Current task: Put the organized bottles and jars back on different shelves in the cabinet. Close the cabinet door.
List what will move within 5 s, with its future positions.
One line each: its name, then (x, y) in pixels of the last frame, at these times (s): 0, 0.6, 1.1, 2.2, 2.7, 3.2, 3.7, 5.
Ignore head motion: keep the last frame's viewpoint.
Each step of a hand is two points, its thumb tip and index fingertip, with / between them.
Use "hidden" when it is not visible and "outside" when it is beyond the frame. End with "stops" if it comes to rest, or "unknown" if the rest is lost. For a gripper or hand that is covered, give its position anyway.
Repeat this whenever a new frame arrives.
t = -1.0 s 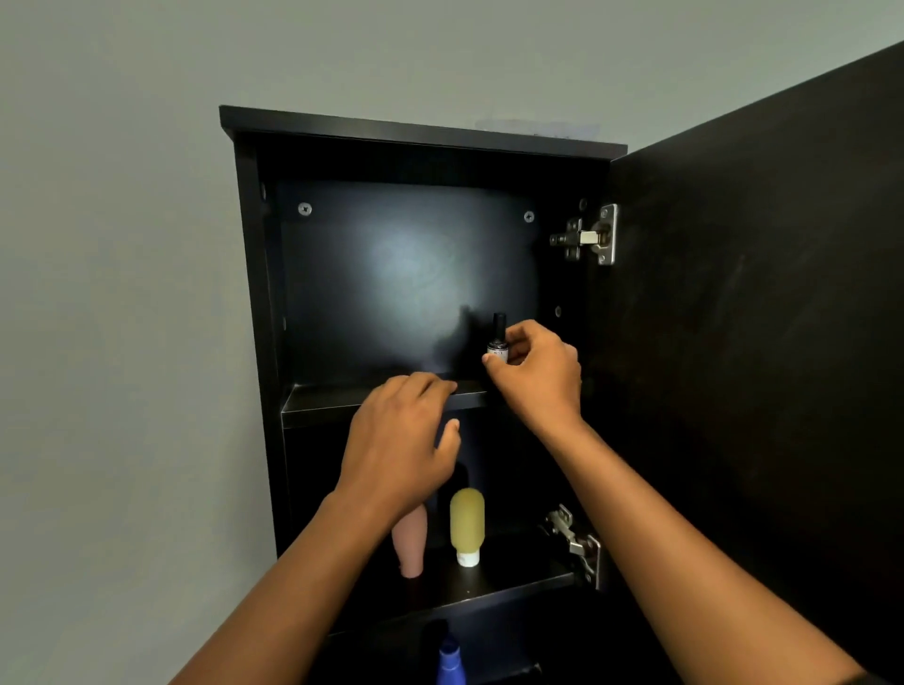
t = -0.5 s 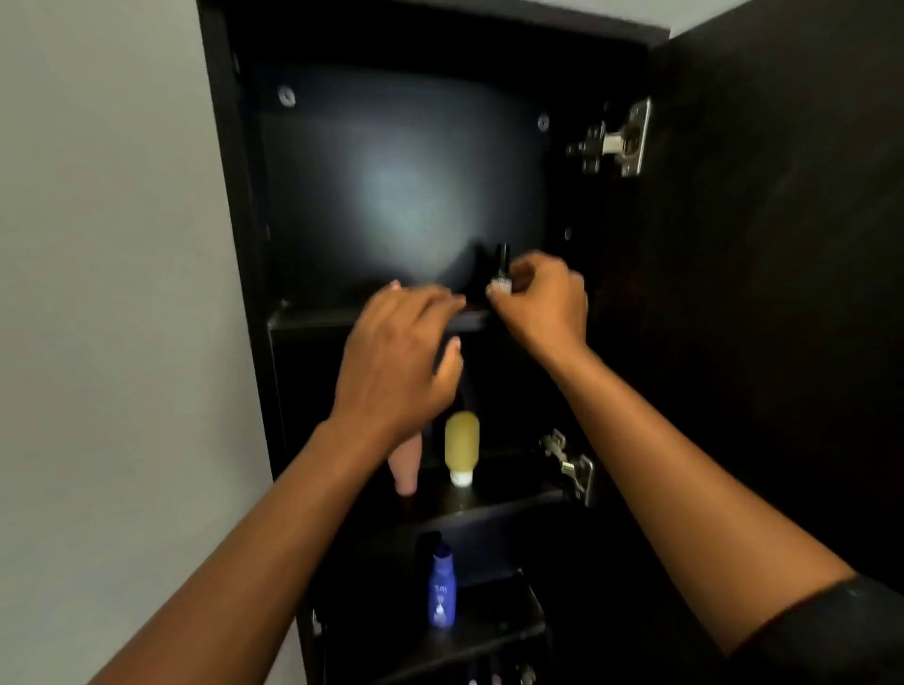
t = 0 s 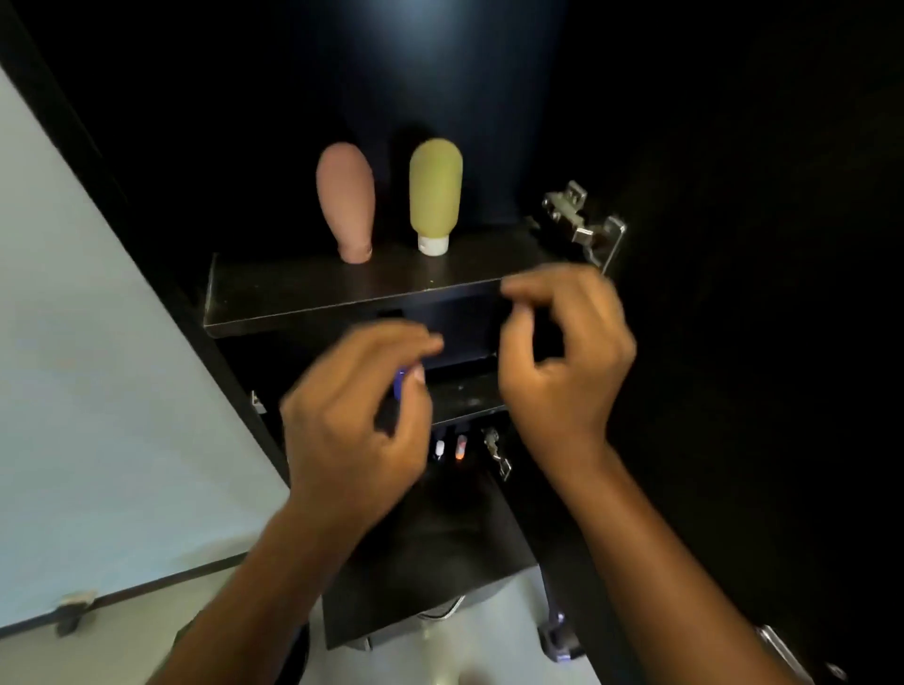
dark nail polish bottle with white cap: (439, 451) (439, 451) (431, 457) (389, 490) hidden hidden outside hidden
left hand: (402, 366)/(424, 345) (440, 471)/(426, 446) (444, 456)/(435, 445) (395, 500)/(392, 496) (388, 446)/(381, 411) outside outside unknown
right hand: (537, 310)/(520, 295) (457, 471)/(457, 463) (462, 453)/(465, 451) (397, 518)/(402, 486) (389, 447)/(390, 411) unknown

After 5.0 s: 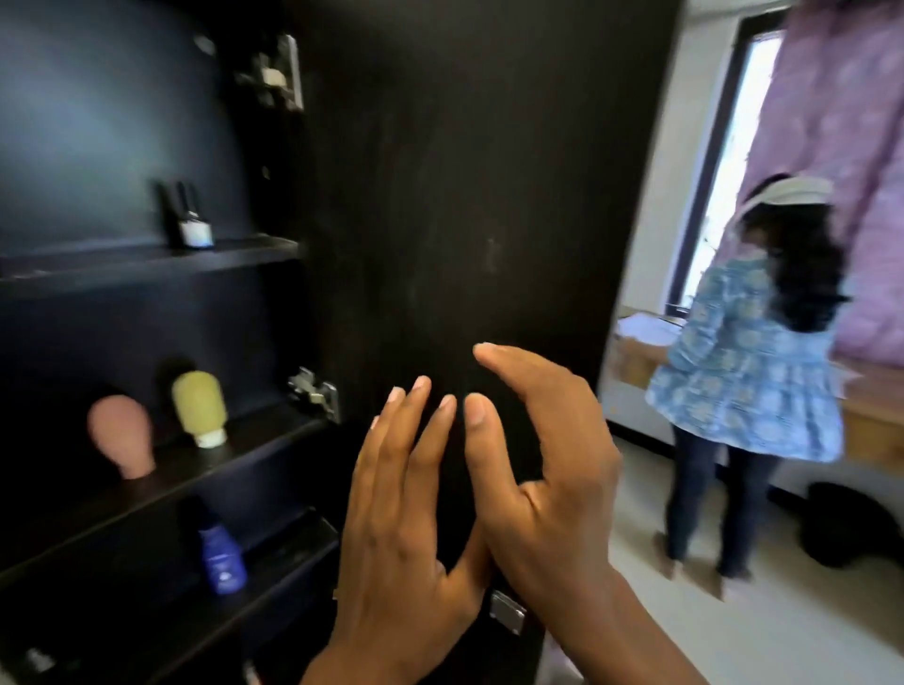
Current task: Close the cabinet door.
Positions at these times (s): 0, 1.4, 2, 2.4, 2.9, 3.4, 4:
black mirrored cabinet door: (473, 297) (452, 445) (200, 540) (181, 424) (165, 385) (190, 398) (189, 377)
left hand: (493, 505)/(445, 397) (529, 628)/(450, 589) outside outside outside outside outside
right hand: (489, 397)/(492, 354) (512, 565)/(491, 578) outside outside (15, 664)/(35, 654) outside/(19, 618) outside/(16, 610)

